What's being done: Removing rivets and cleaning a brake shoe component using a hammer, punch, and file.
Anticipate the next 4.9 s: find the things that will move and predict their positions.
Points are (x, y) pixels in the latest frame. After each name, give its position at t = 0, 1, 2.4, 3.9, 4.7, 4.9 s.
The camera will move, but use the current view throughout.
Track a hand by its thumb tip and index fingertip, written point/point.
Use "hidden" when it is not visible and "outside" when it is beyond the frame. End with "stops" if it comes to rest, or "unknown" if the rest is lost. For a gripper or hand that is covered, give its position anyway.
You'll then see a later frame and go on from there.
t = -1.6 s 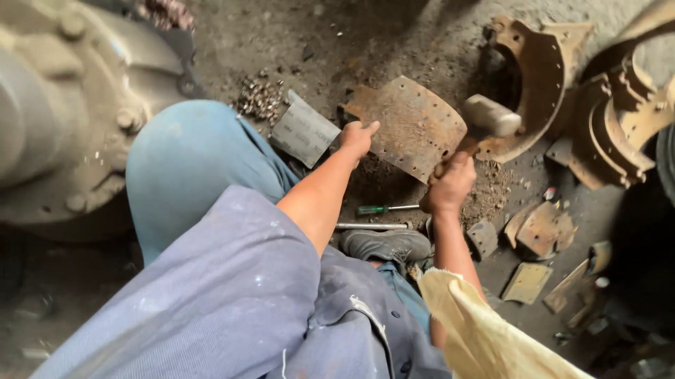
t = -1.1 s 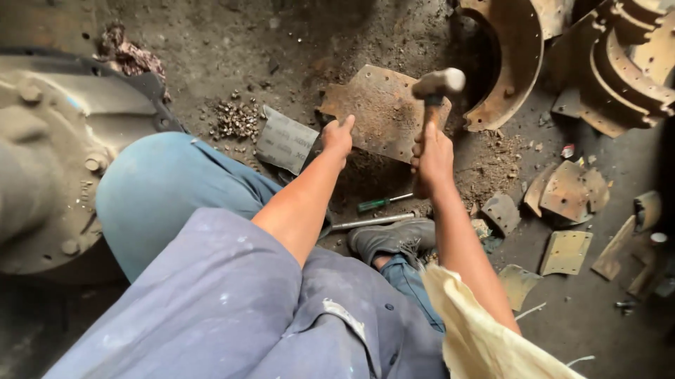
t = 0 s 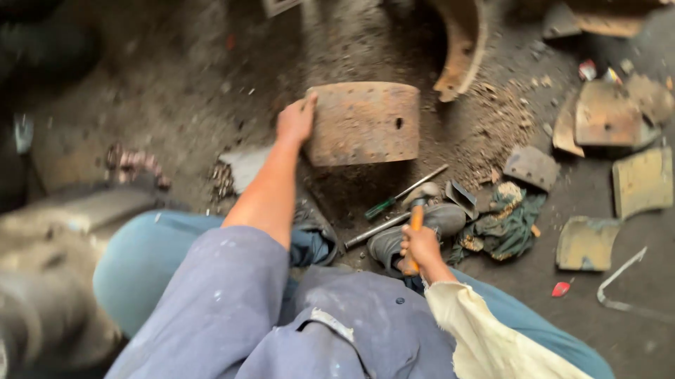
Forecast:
rusty curved brake shoe: (362, 123) (386, 120) (375, 136) (375, 139) (382, 136) (380, 135)
hammer with orange wooden handle: (418, 218) (386, 218) (505, 195) (418, 176) (398, 194) (444, 197)
left hand: (310, 94)/(301, 98) (376, 84)/(357, 86) (371, 93)/(349, 100) (373, 92)/(350, 105) (382, 88)/(356, 103) (382, 86)/(359, 99)
right hand: (404, 224)/(405, 231) (420, 152)/(407, 145) (504, 186)/(490, 190) (432, 169)/(422, 180) (407, 196)/(406, 201) (441, 199)/(431, 202)

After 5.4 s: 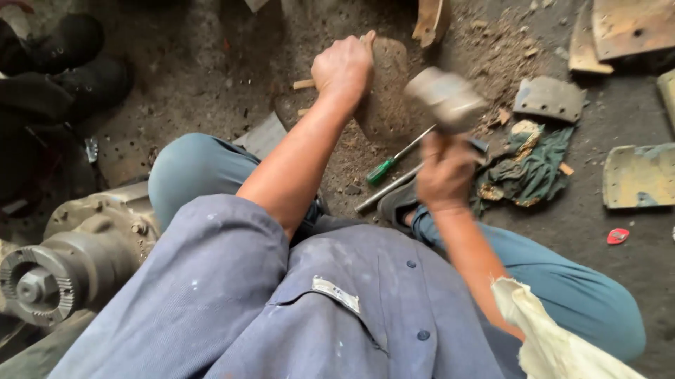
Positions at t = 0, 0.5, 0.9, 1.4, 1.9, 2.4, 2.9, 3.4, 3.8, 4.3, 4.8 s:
rusty curved brake shoe: (382, 89) (376, 94) (373, 96) (387, 85) (380, 111) (384, 126) (386, 126) (388, 126) (387, 122) stops
hammer with orange wooden handle: (446, 132) (426, 149) (432, 145) (399, 126) stops
green-handled flat screwdriver: (402, 154) (402, 154) (402, 154) (402, 154) (444, 133) (391, 160) (354, 134) (356, 151) (362, 162) (372, 158) (349, 147)
left hand: (371, 34)/(355, 61) (366, 37)/(350, 66) (353, 40)/(339, 70) (357, 46)/(339, 65) (351, 103)/(351, 116) (359, 137)/(367, 160) (366, 139)/(373, 155) (365, 138)/(372, 151) (363, 133)/(373, 153) (360, 129)/(374, 153) (355, 119)/(376, 146)
right hand: (423, 136)/(436, 129) (421, 143)/(418, 152) (426, 138)/(424, 152) (449, 153)/(447, 139) (427, 160)/(439, 146) (446, 210)/(439, 179) (420, 176)/(417, 151) (422, 181)/(417, 154) (425, 195)/(424, 168) (433, 198)/(432, 167) (417, 191)/(413, 158)

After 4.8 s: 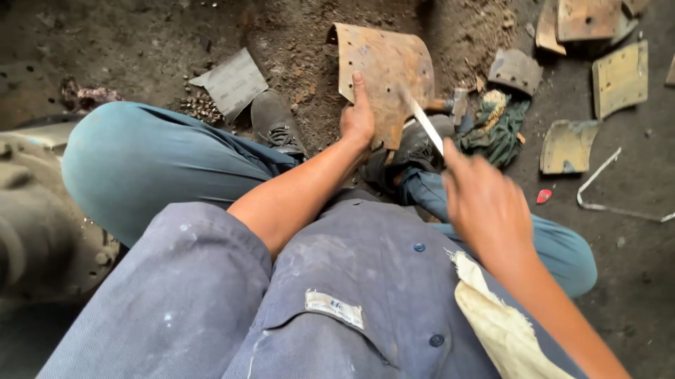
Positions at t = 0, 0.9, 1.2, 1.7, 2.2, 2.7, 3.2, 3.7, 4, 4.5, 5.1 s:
rusty curved brake shoe: (385, 80) (390, 76) (383, 81) (385, 83) (377, 79) (402, 100) (365, 91) (381, 90) (391, 90) (394, 90) (380, 70)
green-handled flat screwdriver: (440, 145) (428, 161) (425, 142) (425, 127) (429, 112) (460, 110) (397, 139) (448, 143) (421, 171) (442, 169) (445, 155)
left hand: (356, 75)/(362, 110) (359, 75)/(376, 93) (356, 83)/(353, 113) (357, 92)/(348, 117) (349, 92)/(345, 99) (378, 101)/(370, 117) (344, 96)/(339, 121) (351, 96)/(340, 115) (364, 92)/(363, 114) (369, 81)/(361, 109) (351, 73)/(347, 105)
right hand: (445, 187)/(448, 150) (432, 194)/(432, 154) (432, 165)/(430, 130) (430, 157)/(430, 123) (449, 143)/(440, 119) (441, 135)/(442, 114) (391, 151)/(397, 151) (459, 146)/(448, 166) (388, 145)/(394, 148) (426, 131)/(415, 115) (417, 114)/(400, 111)

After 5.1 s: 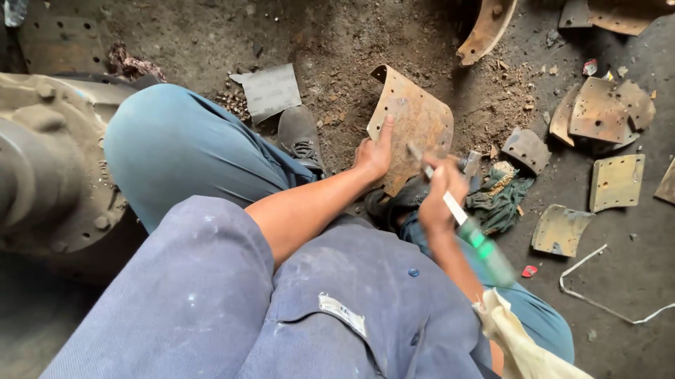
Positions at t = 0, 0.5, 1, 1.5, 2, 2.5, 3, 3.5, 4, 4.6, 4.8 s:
rusty curved brake shoe: (411, 123) (406, 125) (409, 127) (409, 128) (405, 135) (403, 140) (405, 137) (397, 132) (396, 135) (403, 127) (404, 136)
green-handled flat screwdriver: (456, 211) (457, 171) (461, 171) (459, 207) (472, 168) (478, 163) (469, 201) (458, 168) (450, 135) (467, 181) (503, 154)
left hand: (387, 119)/(373, 145) (389, 120)/(370, 144) (398, 130)/(379, 144) (393, 134)/(373, 147) (384, 137)/(372, 146) (372, 139)/(366, 141) (376, 143)/(367, 146) (373, 138)/(365, 142) (377, 138)/(369, 143) (371, 141)/(357, 141) (385, 123)/(363, 137)
right hand: (440, 168)/(424, 161) (439, 127)/(428, 126) (449, 135)/(436, 132) (454, 151)/(441, 146) (459, 127)/(449, 127) (465, 129)/(452, 132) (460, 151)/(444, 150) (442, 118)/(433, 119) (437, 99)/(424, 98) (438, 130)/(421, 130) (464, 124)/(446, 124)

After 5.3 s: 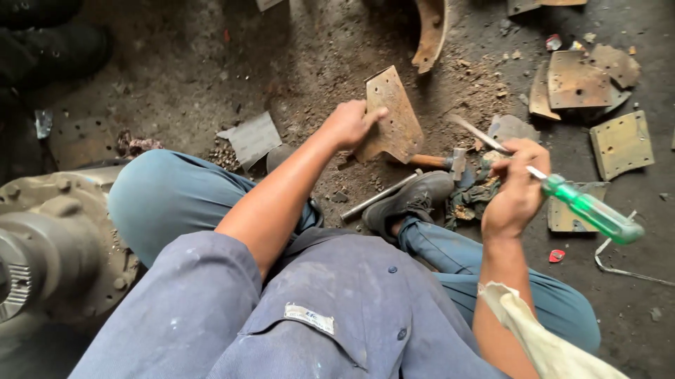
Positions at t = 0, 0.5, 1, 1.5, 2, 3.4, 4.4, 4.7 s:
rusty curved brake shoe: (390, 119) (410, 104) (420, 98) (405, 96) (368, 88) (380, 94) (377, 104) (365, 99)
green-handled flat screwdriver: (538, 176) (443, 252) (436, 173) (408, 160) (403, 197) (408, 142) (412, 174) (405, 199)
left hand: (387, 110)/(371, 115) (430, 74)/(389, 82) (408, 74)/(394, 79) (381, 72)/(370, 79) (342, 66)/(323, 80) (355, 62)/(331, 86) (349, 75)/(326, 93) (328, 73)/(308, 88)
right hand: (513, 152)/(500, 153) (459, 270)/(435, 234) (450, 183)/(459, 176) (402, 184)/(422, 173) (412, 230)/(411, 199) (410, 161)/(411, 138) (417, 193)/(417, 172) (413, 207)/(410, 184)

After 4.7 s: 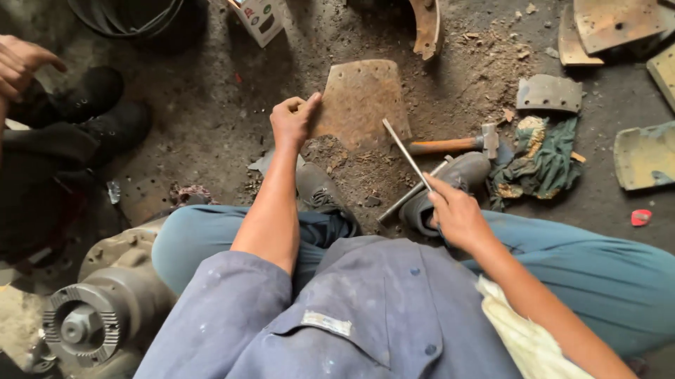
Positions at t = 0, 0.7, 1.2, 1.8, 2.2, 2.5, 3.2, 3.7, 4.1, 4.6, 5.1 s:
rusty curved brake shoe: (361, 103) (361, 101) (345, 109) (345, 117) (345, 117) (339, 108) (342, 105) (340, 108) stops
green-handled flat screwdriver: (424, 181) (417, 148) (424, 180) (422, 184) (406, 173) (406, 158) (412, 159) (420, 148) (432, 165) (388, 155) (377, 140)
left hand: (320, 93)/(309, 112) (327, 92)/(313, 103) (295, 97)/(290, 120) (301, 89)/(291, 105) (334, 96)/(307, 78) (337, 91)/(315, 67) (338, 88)/(316, 67) (335, 89)/(314, 71) (339, 93)/(301, 80) (312, 115)/(287, 122) (302, 121)/(289, 118)
right hand: (433, 187)/(425, 166) (426, 160)/(415, 144) (433, 193)/(426, 176) (430, 202)/(423, 183) (413, 189)/(409, 170) (411, 165)/(405, 146) (418, 167)/(413, 151) (418, 151)/(412, 138) (433, 178)/(433, 162) (405, 173)/(395, 155) (396, 156)/(383, 139)

